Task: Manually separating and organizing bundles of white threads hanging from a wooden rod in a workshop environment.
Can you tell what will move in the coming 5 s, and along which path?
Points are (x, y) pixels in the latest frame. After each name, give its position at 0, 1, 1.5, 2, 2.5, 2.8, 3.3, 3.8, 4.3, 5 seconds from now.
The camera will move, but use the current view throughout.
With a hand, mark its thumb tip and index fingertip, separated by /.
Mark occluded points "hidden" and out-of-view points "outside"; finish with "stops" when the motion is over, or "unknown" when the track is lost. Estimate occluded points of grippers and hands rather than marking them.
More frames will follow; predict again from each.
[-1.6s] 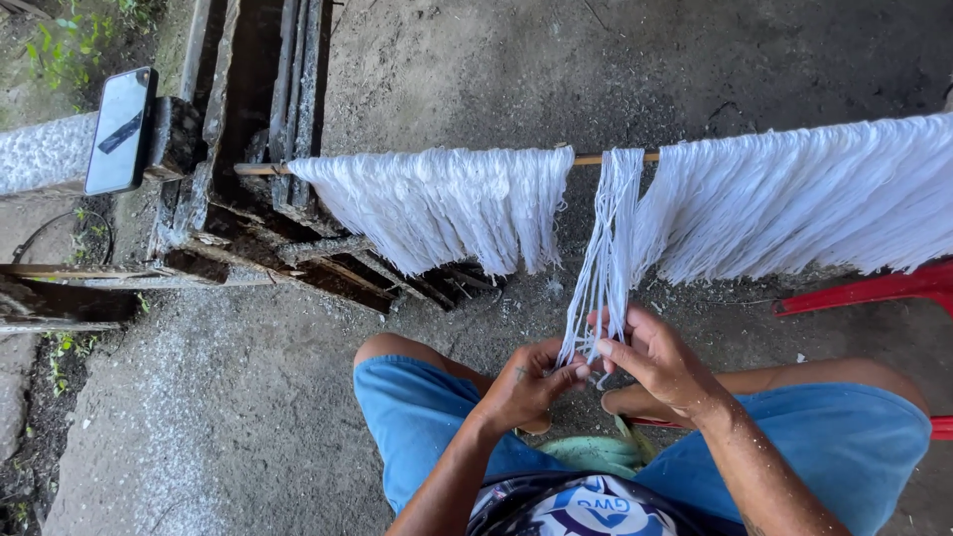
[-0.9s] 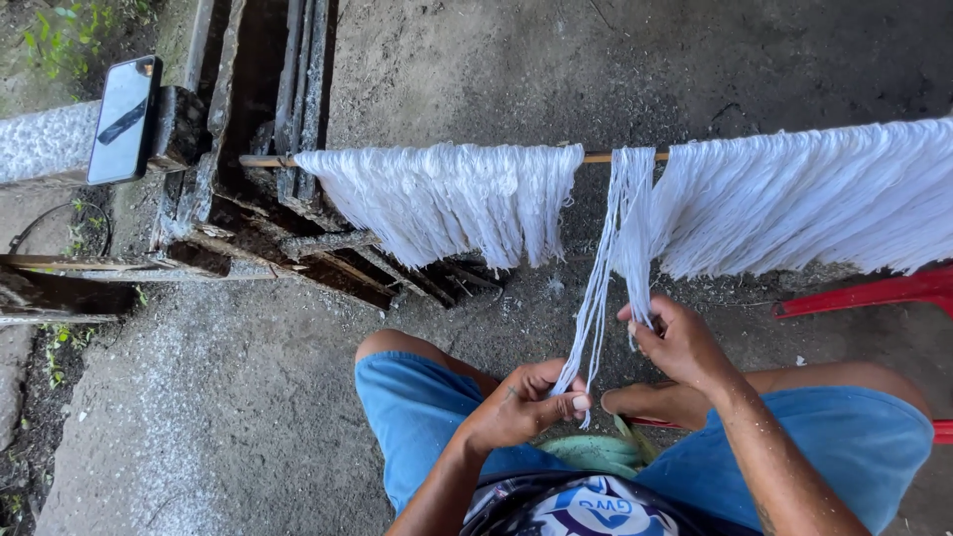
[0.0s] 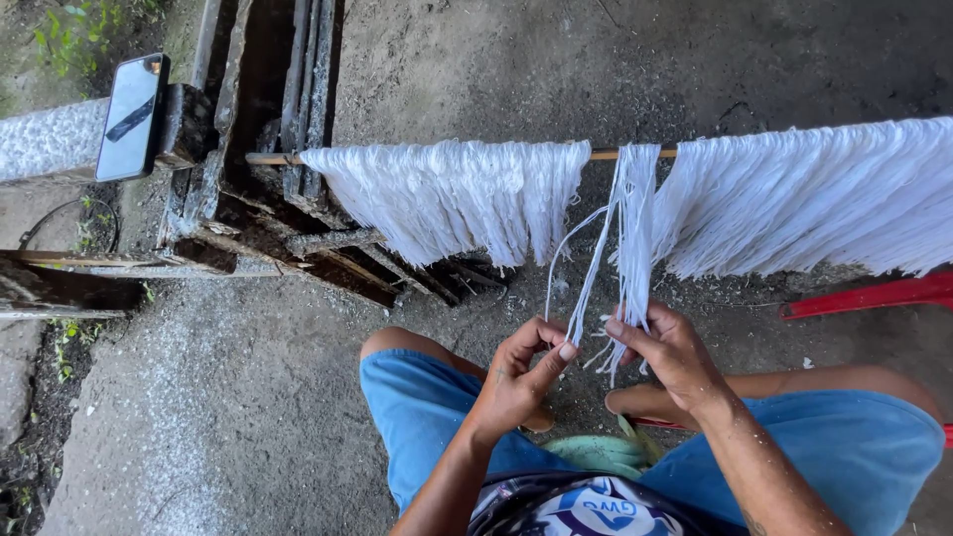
bundle of white threads: (628, 250) (643, 234) (728, 228) (680, 201) (643, 181) (651, 179) (638, 225) (656, 253) (648, 235) (555, 228)
left hand: (574, 347)/(571, 351) (556, 349)/(566, 373) (569, 349)/(565, 367) (560, 165)/(569, 134) (588, 175)/(545, 151) (551, 176)/(539, 157) (562, 193)/(568, 153) (556, 261)/(568, 249) (645, 254)/(641, 254) (538, 221)/(553, 225)
right hand: (609, 325)/(612, 323) (640, 295)/(636, 277) (749, 307)/(744, 298) (586, 178)/(587, 158) (634, 183)/(636, 178) (642, 176)/(641, 178) (591, 285)/(586, 294) (634, 350)/(626, 374) (675, 268)/(661, 255) (687, 244)/(683, 244)

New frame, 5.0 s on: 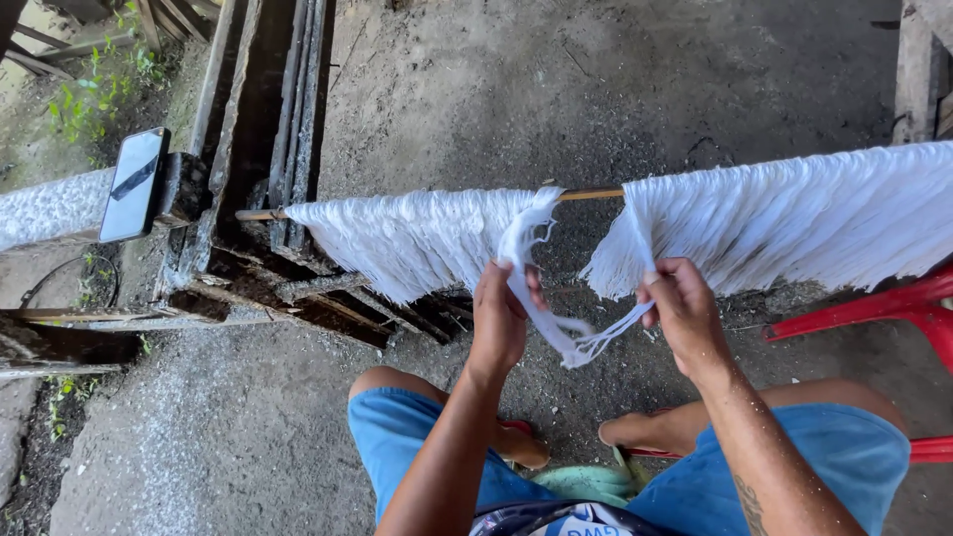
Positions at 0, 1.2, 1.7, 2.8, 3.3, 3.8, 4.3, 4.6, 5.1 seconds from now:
bundle of white threads: (524, 265) (526, 266) (556, 273) (567, 276) (539, 267) (568, 275) (552, 269) (536, 272) (561, 262)
left hand: (507, 260)/(522, 263) (511, 295)/(517, 303) (570, 329)/(564, 327) (586, 337)/(577, 346) (539, 316)/(534, 325) (592, 333)/(588, 339) (560, 319)/(559, 320) (534, 323)/(537, 319) (587, 317)/(580, 315)
right hand: (648, 274)/(646, 274) (603, 284)/(593, 292) (569, 293)/(577, 319) (595, 324)/(594, 325) (650, 336)/(639, 345) (596, 351)/(595, 353) (631, 322)/(617, 324) (623, 317)/(621, 317) (588, 336)/(594, 333)

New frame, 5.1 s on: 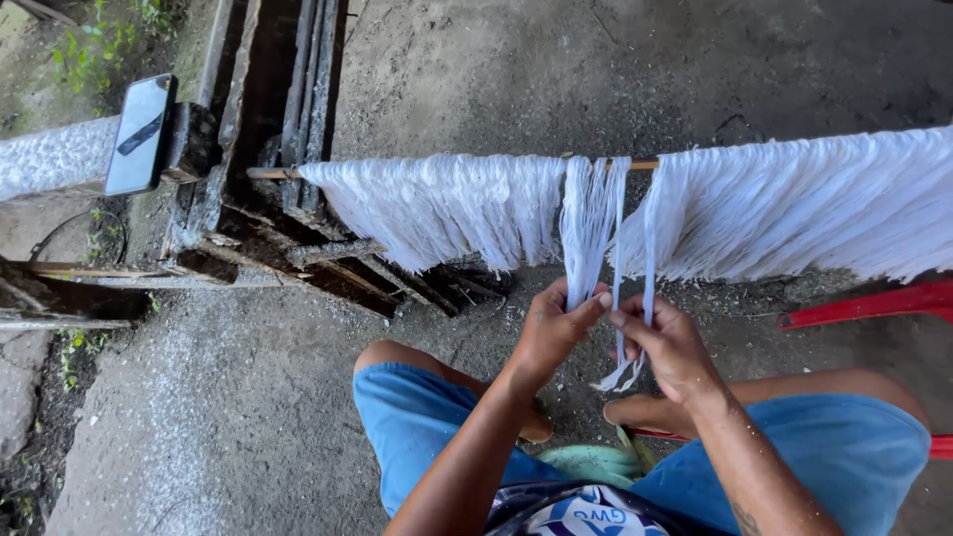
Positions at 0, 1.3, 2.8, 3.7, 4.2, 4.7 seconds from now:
bundle of white threads: (587, 238) (596, 244) (564, 249) (591, 244) (588, 236) (602, 247)
left hand: (612, 297)/(603, 294) (620, 307)/(618, 320) (570, 288)/(573, 287) (628, 314)/(622, 315) (599, 295)/(595, 295) (639, 334)/(626, 344)
right hand: (609, 317)/(615, 314) (645, 314)/(645, 321) (641, 355)/(623, 362) (666, 313)/(659, 308) (656, 350)/(651, 351) (632, 356)/(635, 360)

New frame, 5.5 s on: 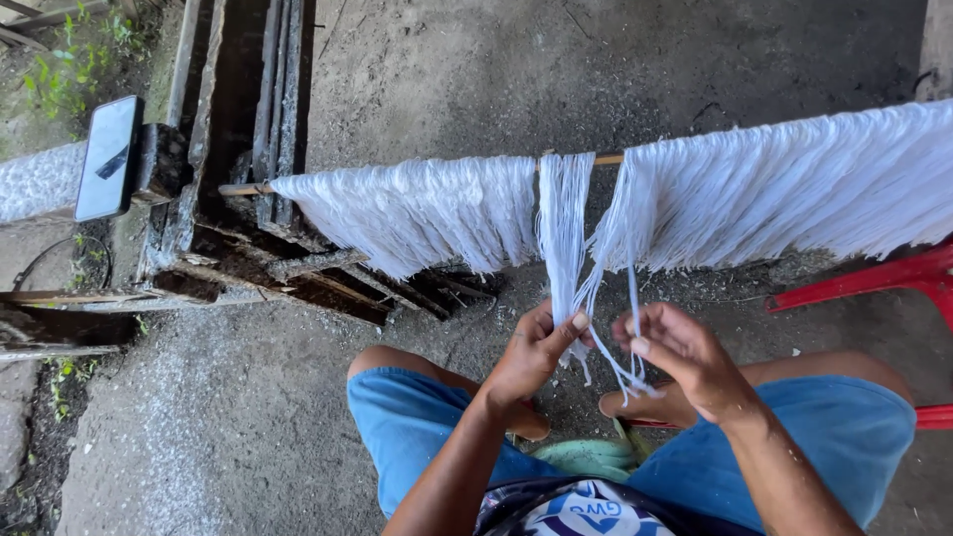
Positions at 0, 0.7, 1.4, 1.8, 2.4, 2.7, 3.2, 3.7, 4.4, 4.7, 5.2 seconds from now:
bundle of white threads: (564, 241) (547, 245) (577, 238) (548, 244) (555, 236) (567, 240) (576, 240) (573, 243) (589, 241) (592, 229) (583, 247)
left hand: (587, 319)/(588, 330) (562, 308)/(566, 312) (616, 296)/(611, 315) (568, 299)/(578, 312) (545, 288)/(549, 295) (509, 289)/(517, 283) (519, 291)/(525, 295) (527, 314)/(534, 319) (503, 295)/(513, 297) (507, 310)/(529, 320) (559, 319)/(552, 316)
right hand: (633, 342)/(623, 331) (618, 312)/(615, 316) (623, 305)/(616, 309) (656, 298)/(642, 288) (575, 275)/(571, 272) (608, 264)/(588, 261) (568, 287)/(566, 280) (554, 286)/(546, 272) (596, 275)/(597, 301) (600, 265)/(603, 299) (564, 306)/(569, 303)

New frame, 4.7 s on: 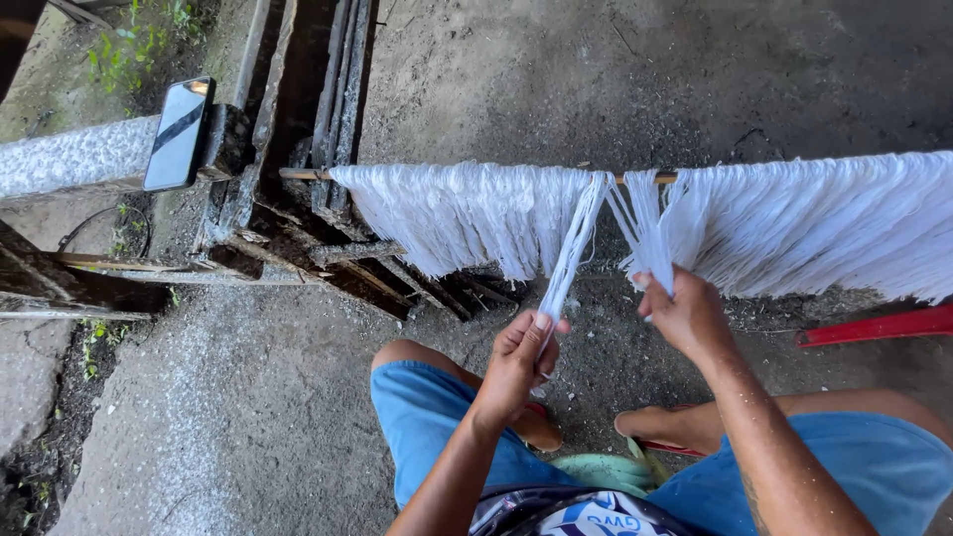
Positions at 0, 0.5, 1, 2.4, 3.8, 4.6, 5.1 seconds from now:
bundle of white threads: (637, 241) (627, 258) (624, 261) (637, 254) (634, 255) (615, 267) (628, 257)
left hand: (544, 314)/(565, 326) (596, 327)/(588, 324) (558, 312)/(562, 317) (530, 299)/(537, 294) (576, 358)/(569, 363) (590, 360)/(574, 350) (582, 374)/(572, 379)
right hand: (640, 279)/(640, 312) (601, 315)/(606, 313) (615, 310)/(603, 307) (635, 306)/(628, 296) (626, 308)/(626, 319) (588, 335)/(578, 338) (620, 310)/(626, 317)

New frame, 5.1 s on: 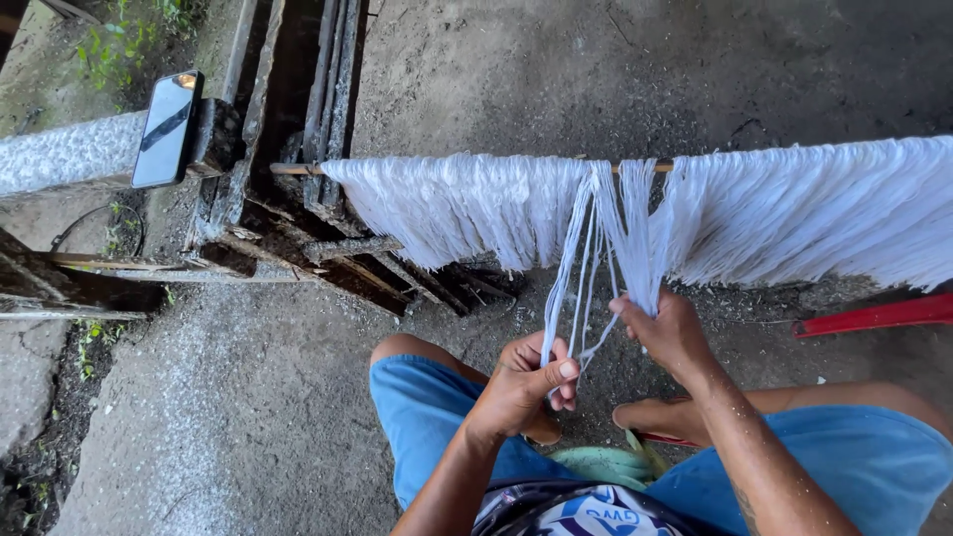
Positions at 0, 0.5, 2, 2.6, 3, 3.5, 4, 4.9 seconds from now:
left hand: (581, 368)/(570, 374) (598, 364)/(586, 357) (590, 325)/(582, 320) (567, 316)/(567, 317) (536, 316)/(544, 325) (570, 331)/(576, 342) (549, 327)/(555, 314) (624, 386)/(614, 395)
right hand: (618, 304)/(624, 310) (586, 326)/(593, 340) (580, 312)/(589, 311) (608, 311)/(610, 311) (631, 308)/(625, 309) (566, 310)/(573, 317) (598, 302)/(594, 304) (612, 315)/(600, 334)

